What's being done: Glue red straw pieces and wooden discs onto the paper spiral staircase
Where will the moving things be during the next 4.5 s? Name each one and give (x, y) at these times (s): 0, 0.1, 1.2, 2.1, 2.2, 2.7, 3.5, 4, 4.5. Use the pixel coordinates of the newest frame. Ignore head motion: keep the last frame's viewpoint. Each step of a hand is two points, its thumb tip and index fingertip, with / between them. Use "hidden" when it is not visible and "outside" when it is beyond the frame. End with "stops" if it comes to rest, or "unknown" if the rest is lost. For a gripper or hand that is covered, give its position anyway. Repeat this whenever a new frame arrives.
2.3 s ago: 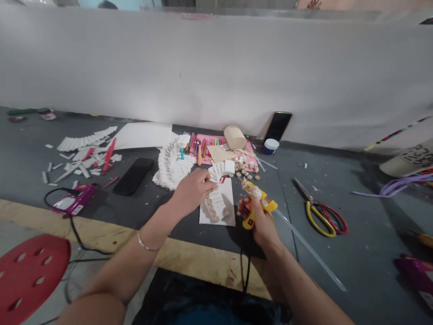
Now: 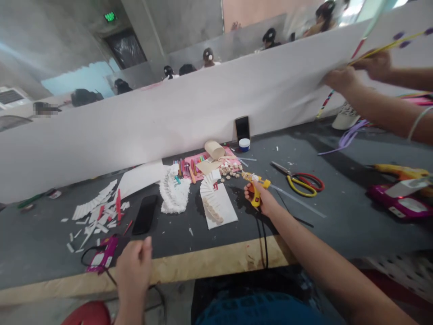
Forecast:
yellow hot glue gun: (256, 184) (255, 185) (272, 173) (265, 178) (262, 179) (267, 182) (285, 183) (297, 183) (281, 200)
small wooden disc: hidden hidden hidden (203, 199) (191, 202) (196, 211) (211, 227) (223, 239) (230, 228)
left hand: (145, 243)/(146, 251) (174, 224)/(176, 227) (254, 187)/(255, 188) (204, 198)/(203, 196) (193, 201)/(191, 199) (193, 205)/(193, 206) (189, 217)/(187, 218) (223, 234)/(222, 236) (231, 228)/(232, 224)
right hand: (250, 179)/(249, 187) (251, 178)/(249, 186) (268, 170)/(263, 177) (251, 183)/(255, 184) (251, 183)/(253, 183) (254, 184)/(256, 184) unknown

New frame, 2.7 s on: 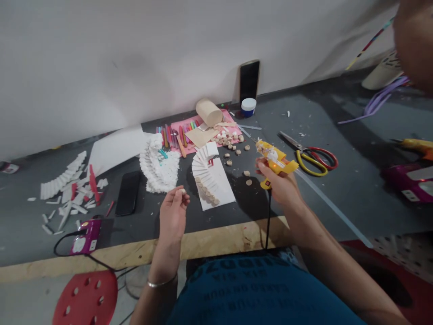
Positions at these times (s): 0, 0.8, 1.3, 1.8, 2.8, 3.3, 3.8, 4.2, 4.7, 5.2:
yellow hot glue gun: (275, 161) (298, 163) (315, 164) (294, 186) (267, 225) (266, 222) (262, 226) (259, 228) (258, 229) (255, 228)
small wooden disc: (185, 196) (205, 214) (219, 226) (227, 215) (217, 201) (215, 205) (215, 202) stops
left hand: (181, 190)/(182, 189) (177, 204)/(175, 203) (219, 223)/(217, 221) (228, 216)/(229, 210) (219, 204)/(217, 198) (219, 208)/(215, 202) (216, 203)/(216, 201) (216, 204)/(216, 203) (214, 204)/(214, 203) (213, 203)/(213, 202)

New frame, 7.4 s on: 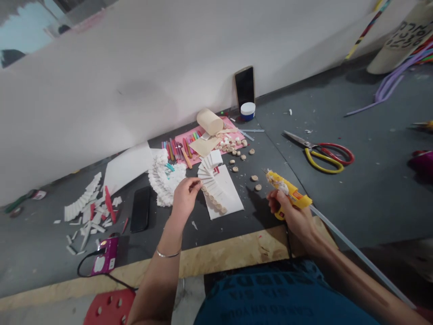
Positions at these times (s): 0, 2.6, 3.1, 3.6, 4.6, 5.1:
yellow hot glue gun: (288, 192) hidden hidden (287, 194) (308, 163) (295, 173)
small wooden disc: (258, 187) (258, 187) (258, 187) (258, 187) (253, 191) (250, 193)
left hand: (200, 184)/(202, 181) (200, 185)/(204, 183) (199, 185)/(204, 182) (197, 187)/(201, 186) (257, 191)/(261, 190) (255, 195)/(251, 193)

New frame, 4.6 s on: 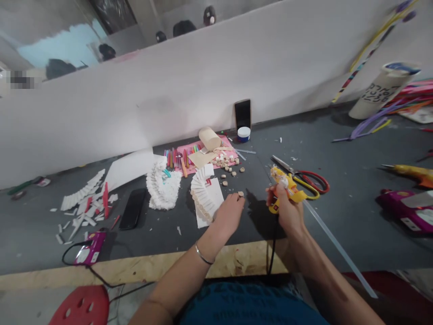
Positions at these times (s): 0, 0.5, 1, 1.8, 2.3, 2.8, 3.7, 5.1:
yellow hot glue gun: (286, 186) (275, 194) (258, 213) (253, 232) (240, 239) (240, 240) (239, 243) (242, 239)
small wooden disc: (236, 204) (231, 205) (208, 197) (198, 205) (200, 212) (200, 212) (197, 213) (194, 207)
left hand: (242, 206)/(246, 206) (233, 206)/(232, 204) (210, 199)/(211, 196) (202, 208)/(201, 198) (199, 210)/(204, 209) (200, 212)/(203, 208) (198, 213)/(201, 209) (194, 207)/(194, 204)
right hand: (278, 184)/(271, 191) (266, 192)/(261, 199) (246, 220)/(244, 226) (237, 239)/(240, 245) (224, 245)/(231, 249) (224, 247)/(233, 252) (223, 247)/(239, 255) (224, 243)/(238, 252)

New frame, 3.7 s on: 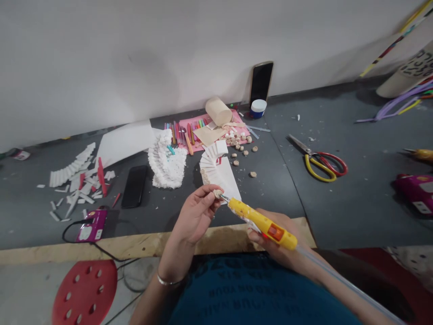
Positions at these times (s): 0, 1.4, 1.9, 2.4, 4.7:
yellow hot glue gun: (262, 224) (266, 220) (270, 203) (269, 197) (267, 200)
small wooden disc: (218, 193) (210, 187) (194, 165) (201, 164) (200, 165)
left hand: (218, 193)/(218, 189) (209, 186)/(207, 183) (196, 167)/(193, 164) (199, 167)/(202, 165) (193, 166)/(199, 163)
right hand: (246, 229)/(260, 235) (247, 224)/(260, 232) (256, 207)/(262, 220) (256, 200)/(263, 214) (255, 203)/(260, 214)

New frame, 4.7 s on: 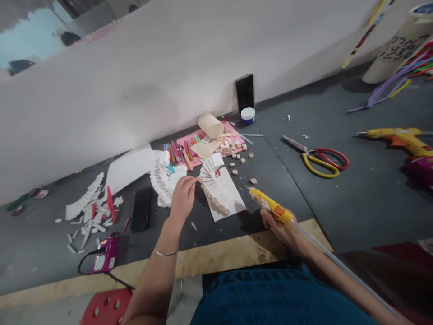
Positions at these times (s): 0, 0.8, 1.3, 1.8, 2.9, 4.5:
yellow hot glue gun: (272, 207) (312, 189) (310, 190) hidden hidden hidden
small wooden disc: (253, 181) (254, 179) (258, 187) (240, 196) (221, 197) (224, 202)
left hand: (194, 183)/(200, 178) (257, 179)/(253, 180) (258, 190)/(257, 182) (244, 203)/(240, 195) (222, 196)/(224, 197) (228, 206)/(225, 195)
right hand: (260, 211)/(267, 222) (303, 186)/(295, 203) (300, 188)/(294, 206) unknown

